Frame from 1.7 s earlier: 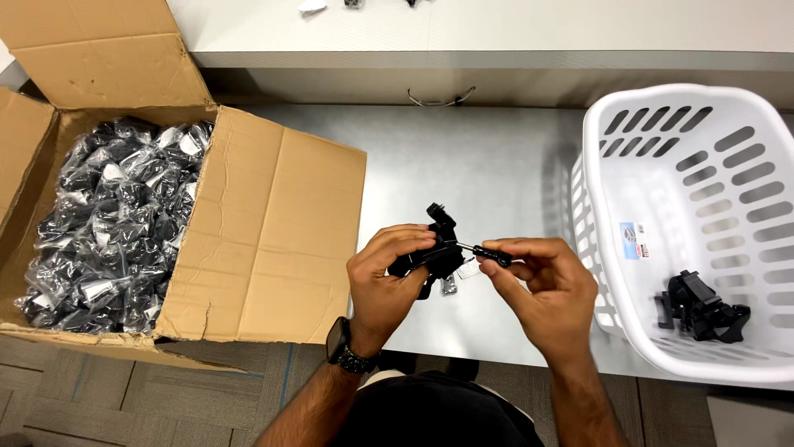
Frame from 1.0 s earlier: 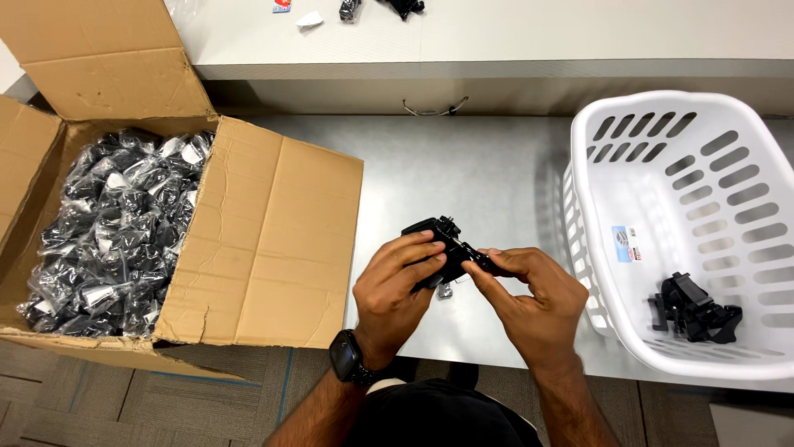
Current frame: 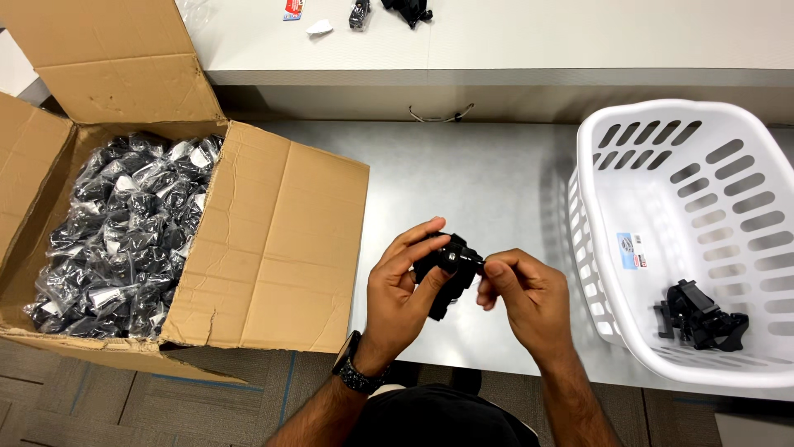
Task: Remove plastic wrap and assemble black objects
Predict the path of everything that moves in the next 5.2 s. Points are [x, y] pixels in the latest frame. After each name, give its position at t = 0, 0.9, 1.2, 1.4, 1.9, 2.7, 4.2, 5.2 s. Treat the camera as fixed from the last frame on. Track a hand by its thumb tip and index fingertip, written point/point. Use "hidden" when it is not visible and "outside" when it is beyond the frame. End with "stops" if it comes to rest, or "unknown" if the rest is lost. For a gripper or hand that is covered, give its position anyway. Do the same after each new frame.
black strap mount: [447, 269] [443, 274] [445, 274] [450, 272] [449, 266] [450, 268] [459, 251] [446, 245]
black thumbscrew: [479, 264] [486, 260] [493, 265] [488, 261] [495, 257] [484, 251] [491, 260] [477, 265]
left hand: [449, 264]/[445, 236] [438, 251]/[438, 236] [438, 252]/[438, 236] [445, 252]/[444, 237] [443, 242]/[443, 227] [445, 242]/[444, 225] [455, 248]/[460, 239] [440, 252]/[441, 246]
right hand: [489, 261]/[479, 272] [485, 263]/[484, 257] [485, 267]/[487, 252] [492, 260]/[486, 268] [489, 258]/[492, 248] [489, 251]/[485, 253] [505, 239]/[497, 286] [483, 261]/[471, 263]

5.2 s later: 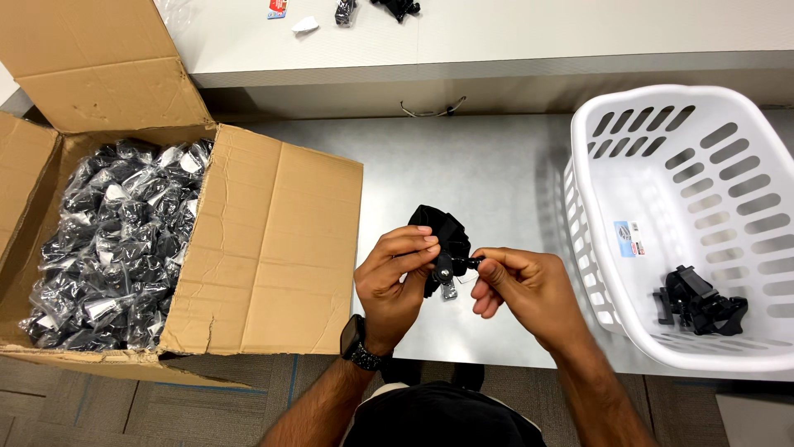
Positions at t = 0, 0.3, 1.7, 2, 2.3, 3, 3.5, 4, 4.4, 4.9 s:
black strap mount: [443, 245] [451, 250] [451, 283] [455, 282] [457, 278] [474, 259] [452, 259] [438, 261] stops
black thumbscrew: [475, 263] [476, 263] [488, 253] [485, 251] [486, 251] [509, 234] [486, 254] [475, 275] [477, 268] [479, 267]
left hand: [437, 252]/[437, 246] [443, 253]/[445, 249] [443, 252]/[447, 238] [453, 274]/[454, 239] [459, 306]/[455, 241] [441, 273]/[433, 255] [435, 245]/[467, 230] [437, 272]/[454, 247] [434, 265]/[452, 244] [443, 260]/[458, 240]
right hand: [481, 259]/[469, 261] [483, 253]/[463, 265] [482, 253]/[488, 247] [497, 235]/[497, 270] [502, 232]/[498, 268] [525, 221]/[509, 244] [493, 250]/[484, 249] [485, 273]/[479, 272] [481, 279]/[487, 253] [492, 257]/[482, 267]

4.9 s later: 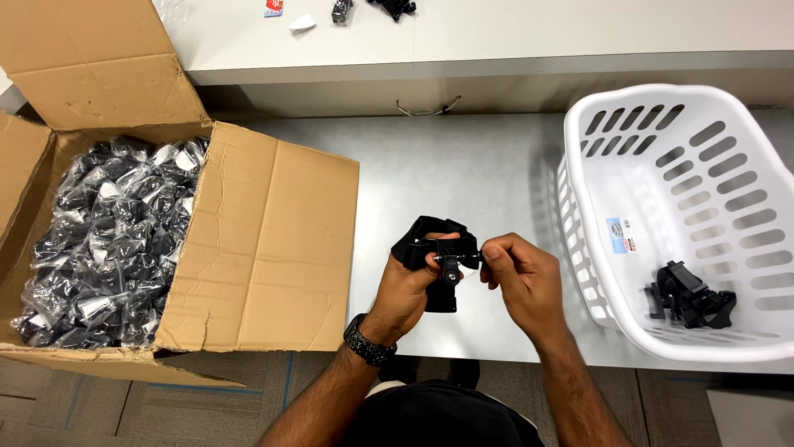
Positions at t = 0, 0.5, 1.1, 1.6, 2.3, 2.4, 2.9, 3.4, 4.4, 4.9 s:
black strap mount: [439, 256] [438, 259] [437, 261] [438, 255] [437, 259] [430, 256] [435, 270] [424, 256] [422, 263] [423, 263]
black thumbscrew: [475, 258] [478, 259] [475, 260] [475, 265] [471, 274] [465, 273] [466, 271] [456, 269] [464, 258] [477, 261]
left hand: [440, 252]/[454, 233] [436, 254]/[453, 235] [433, 255]/[450, 239] [443, 265]/[453, 241] [435, 273]/[454, 249] [436, 276]/[452, 250] [433, 253]/[453, 245] [433, 258]/[445, 247] [428, 246]/[431, 231] [438, 238]/[438, 254]
right hand: [488, 249]/[478, 259] [483, 260]/[480, 254] [479, 264]/[483, 251] [492, 247]/[474, 268] [476, 273]/[484, 288] [477, 257]/[491, 302] [461, 277]/[466, 265] [469, 252]/[476, 296] [460, 262]/[467, 268] [458, 260]/[463, 249]

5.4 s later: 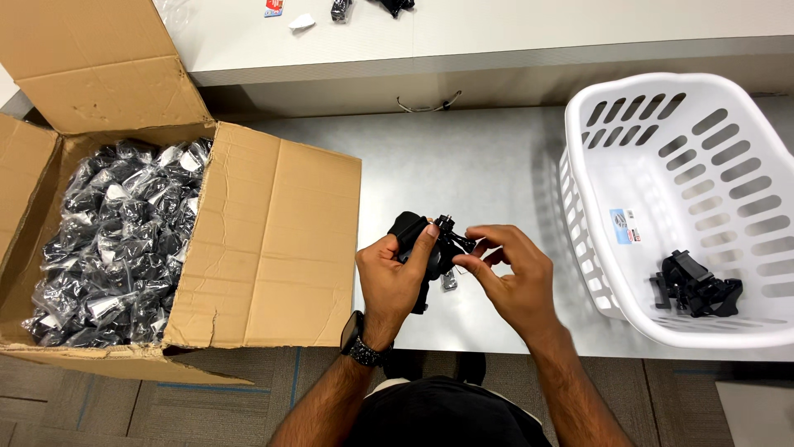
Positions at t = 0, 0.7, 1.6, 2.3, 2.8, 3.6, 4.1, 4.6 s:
black strap mount: [424, 251] [421, 251] [423, 251] [428, 253] [423, 250] [408, 247] [419, 248] [424, 250]
black thumbscrew: [468, 245] [462, 242] [470, 247] [471, 257] [464, 267] [464, 236] [471, 253] [470, 235]
left hand: [434, 228]/[430, 251] [430, 229]/[421, 255] [432, 230]/[428, 251] [435, 244]/[434, 230] [433, 249]/[427, 248] [436, 245]/[428, 231] [444, 253]/[437, 262] [439, 252]/[437, 225]
right hand: [462, 248]/[470, 228] [466, 241]/[462, 239] [460, 246]/[468, 240] [463, 266]/[481, 253] [470, 265]/[457, 285] [454, 263]/[480, 237] [468, 255]/[469, 235] [463, 246]/[462, 231]

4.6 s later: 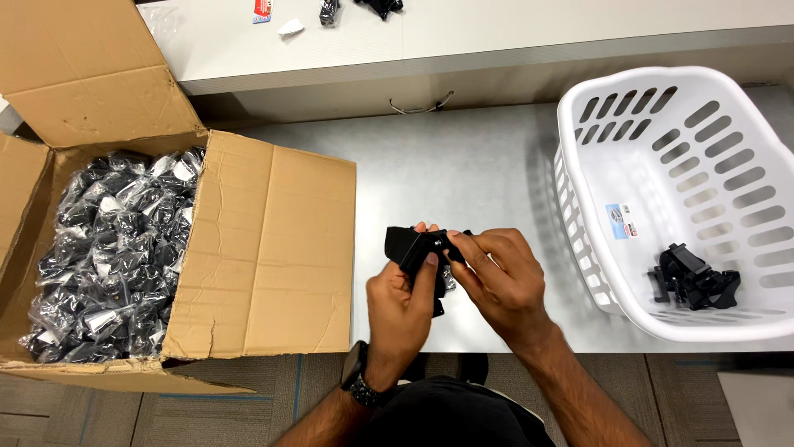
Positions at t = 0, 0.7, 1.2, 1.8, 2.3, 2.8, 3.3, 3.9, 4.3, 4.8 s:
black strap mount: [418, 255] [419, 248] [427, 269] [407, 265] [424, 271] [423, 278] stops
black thumbscrew: [464, 238] [457, 243] [444, 273] [429, 285] [442, 294] hidden hidden hidden hidden hidden
plastic-wrapped black clip: [448, 281] [448, 281] [445, 277] [443, 275] [483, 280] [442, 278] [431, 276] [431, 274] [443, 282] [443, 269]
left hand: [433, 256]/[430, 229] [430, 252]/[431, 271] [420, 253]/[427, 251] [403, 281]/[404, 277] [429, 286]/[427, 278] [437, 269]/[436, 255] [416, 265]/[428, 260] [415, 270]/[424, 264] [433, 292]/[427, 262] [452, 278]/[437, 252]
right hand: [457, 249]/[455, 234] [451, 248]/[449, 228] [462, 249]/[451, 239] [438, 293]/[453, 284] [468, 295]/[477, 294] [447, 296]/[458, 279] [460, 275]/[455, 270] [465, 272]/[466, 270] [470, 261]/[471, 266] [455, 265]/[458, 269]

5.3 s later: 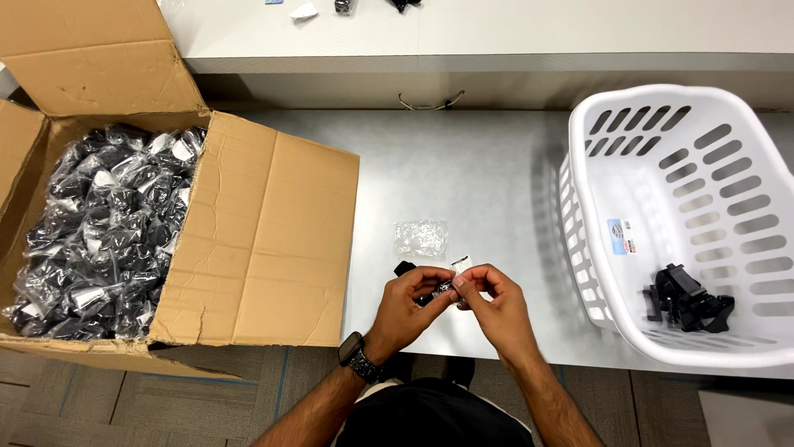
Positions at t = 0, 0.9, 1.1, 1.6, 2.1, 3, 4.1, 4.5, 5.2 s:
plastic-wrapped black clip: [444, 292] [453, 281] [457, 282] [453, 278] [454, 273] [450, 255] [448, 262] [450, 258] [456, 259]
left hand: [458, 294]/[451, 278] [448, 270]/[451, 267] [449, 267]/[452, 267] [458, 274]/[459, 256] [451, 247]/[455, 242] [430, 231]/[435, 230] [427, 224]/[430, 225] [428, 222]/[427, 218] [436, 236]/[439, 237]
right hand: [458, 278]/[458, 281] [461, 281]/[455, 271] [466, 271]/[456, 260] [466, 256]/[467, 256] [463, 243]/[461, 242] [480, 230]/[478, 227] [454, 254]/[454, 226] [458, 244]/[458, 239] [469, 241]/[463, 230]

